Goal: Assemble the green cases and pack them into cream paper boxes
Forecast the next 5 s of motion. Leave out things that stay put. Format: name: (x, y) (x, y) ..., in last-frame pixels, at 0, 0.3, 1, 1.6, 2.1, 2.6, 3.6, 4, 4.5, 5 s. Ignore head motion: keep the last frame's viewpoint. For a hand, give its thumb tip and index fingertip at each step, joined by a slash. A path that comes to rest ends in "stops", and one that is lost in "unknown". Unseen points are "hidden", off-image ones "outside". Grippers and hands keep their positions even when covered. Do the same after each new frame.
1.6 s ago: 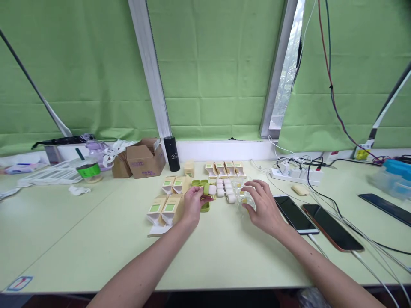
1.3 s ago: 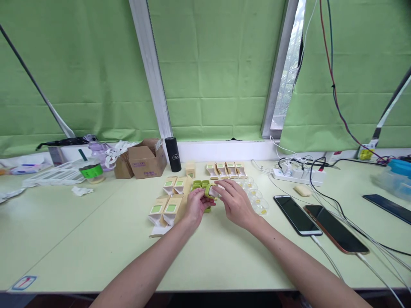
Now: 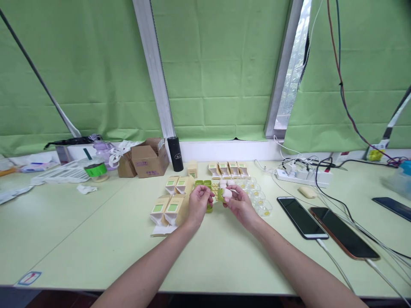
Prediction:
green case lid: (221, 195) (220, 196) (218, 195) (217, 196) (217, 194) (219, 193) (209, 186) stops
white rounded insert: (227, 194) (226, 196) (223, 195) (223, 197) (223, 195) (225, 193) (234, 183) (236, 184) (235, 186) (226, 191)
left hand: (213, 188)/(209, 192) (221, 194)/(217, 191) (222, 195)/(220, 189) (220, 198)/(223, 191) (218, 194)/(221, 189) (225, 197)/(221, 187) (211, 188)/(207, 180) stops
right hand: (224, 199)/(228, 190) (221, 203)/(227, 190) (223, 200)/(223, 187) (224, 200)/(219, 192) (223, 199)/(220, 191) (222, 194)/(223, 190) (238, 182)/(235, 181) (233, 186)/(234, 179) (230, 190)/(236, 182) (231, 197)/(225, 183)

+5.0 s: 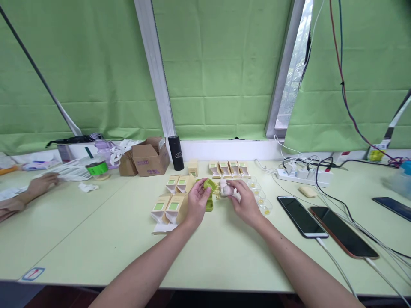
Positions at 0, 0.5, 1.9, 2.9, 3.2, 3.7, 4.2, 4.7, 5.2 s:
green case lid: (209, 185) (210, 185) (218, 189) (224, 193) (225, 193) stops
white rounded insert: (227, 190) (226, 198) hidden hidden hidden hidden hidden hidden hidden
small cream ring stem: hidden hidden hidden (230, 198) (224, 195) (219, 193) (219, 195) stops
left hand: (212, 187)/(208, 179) (213, 187)/(208, 180) (221, 196)/(212, 186) (224, 197)/(216, 192) (219, 194)/(215, 192) (221, 197)/(219, 190) (221, 198)/(221, 193) (220, 196)/(219, 197) (221, 198)/(219, 199)
right hand: (232, 195)/(225, 182) (232, 202)/(224, 199) (224, 200)/(223, 188) (225, 200)/(227, 188) (225, 201)/(227, 188) (223, 200)/(225, 189) (223, 201)/(224, 190) stops

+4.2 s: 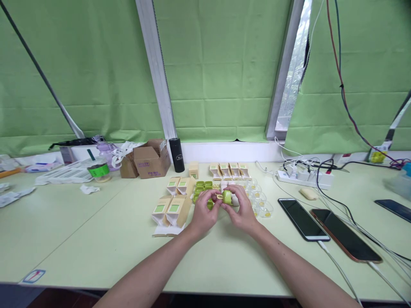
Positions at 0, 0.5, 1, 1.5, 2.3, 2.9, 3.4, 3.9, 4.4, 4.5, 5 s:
left hand: (222, 200)/(222, 195) (221, 198)/(220, 199) (222, 200)/(220, 201) (222, 199)/(220, 197) (225, 201)/(222, 187) (225, 202)/(224, 191) (220, 203)/(224, 193) (222, 203)/(225, 193) (219, 202)/(225, 191) stops
right hand: (224, 203)/(224, 192) (223, 204)/(222, 192) (221, 205)/(222, 194) (221, 202)/(220, 190) (225, 199)/(227, 185) (228, 200)/(224, 192) (230, 198)/(222, 198) (231, 197)/(225, 200) stops

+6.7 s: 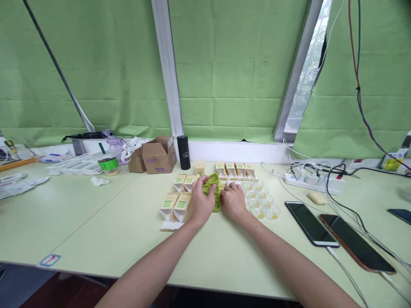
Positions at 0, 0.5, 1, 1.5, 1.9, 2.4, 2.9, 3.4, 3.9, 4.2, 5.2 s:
green case lid: (212, 181) (215, 179) (215, 181) (211, 173) (204, 199) (204, 206) stops
small cream ring stem: hidden hidden (220, 217) (220, 216) (219, 215) hidden hidden hidden (224, 209) (225, 198) (251, 189)
cream paper box: (200, 169) (200, 169) (200, 169) (200, 169) (200, 169) (200, 169) (200, 169) (200, 169) (200, 169) (200, 170) (232, 204)
left hand: (213, 185)/(209, 179) (215, 182)/(211, 185) (212, 182)/(210, 187) (212, 181)/(207, 184) (199, 202)/(201, 209) (198, 208)/(198, 215) (197, 209)/(199, 214) (195, 184)/(195, 186) (206, 169)/(194, 161) (205, 169)/(197, 160) (227, 210)/(227, 196)
right hand: (223, 196)/(222, 199) (229, 205)/(227, 209) (224, 219)/(222, 222) (224, 218)/(221, 222) (223, 218)/(219, 220) (224, 216)/(217, 215) (223, 216)/(217, 216) (223, 219)/(222, 222) (227, 212)/(223, 211) (234, 208)/(224, 202) (251, 190)/(246, 184)

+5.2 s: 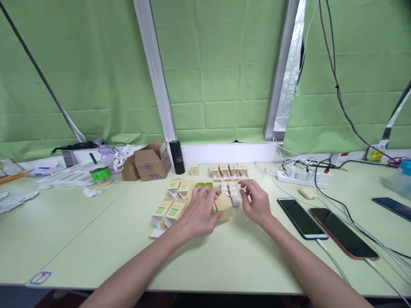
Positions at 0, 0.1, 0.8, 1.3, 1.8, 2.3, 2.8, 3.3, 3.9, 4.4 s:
cream paper box: (223, 206) (225, 217) (225, 216) (225, 216) (225, 216) (225, 216) (228, 212) (220, 197) (219, 199) (219, 200)
left hand: (221, 212)/(220, 198) (221, 223)/(223, 209) (179, 221)/(182, 204) (195, 216)/(193, 198) (217, 212)/(221, 197) (215, 214)/(221, 198) (233, 223)/(223, 209) (217, 204)/(213, 192) (215, 206)/(220, 200) (212, 207)/(218, 195)
right hand: (243, 190)/(238, 185) (242, 192)/(237, 187) (238, 196)/(232, 191) (240, 200)/(230, 199) (243, 203)/(231, 200) (244, 201)/(232, 195) (247, 195)/(238, 188) (236, 198)/(233, 193) (225, 207)/(225, 196) (228, 205)/(227, 196)

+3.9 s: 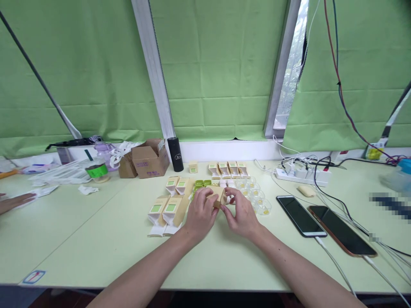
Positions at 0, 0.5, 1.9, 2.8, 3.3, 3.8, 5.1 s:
cream paper box: (217, 197) (217, 199) (219, 195) (215, 197) (217, 197) (217, 198) (205, 185)
assembled green case: hidden hidden (217, 196) (218, 196) (219, 197) (222, 198) (226, 211)
left hand: (213, 204)/(219, 198) (211, 206)/(216, 193) (215, 204)/(214, 188) (213, 205)/(213, 187) (214, 205)/(217, 189) (215, 205)/(219, 189) (207, 190)/(196, 178)
right hand: (223, 206)/(224, 195) (226, 203)/(225, 194) (234, 198)/(223, 192) (226, 203)/(223, 200) (226, 200)/(224, 197) (227, 196)/(227, 200) (227, 202)/(229, 205)

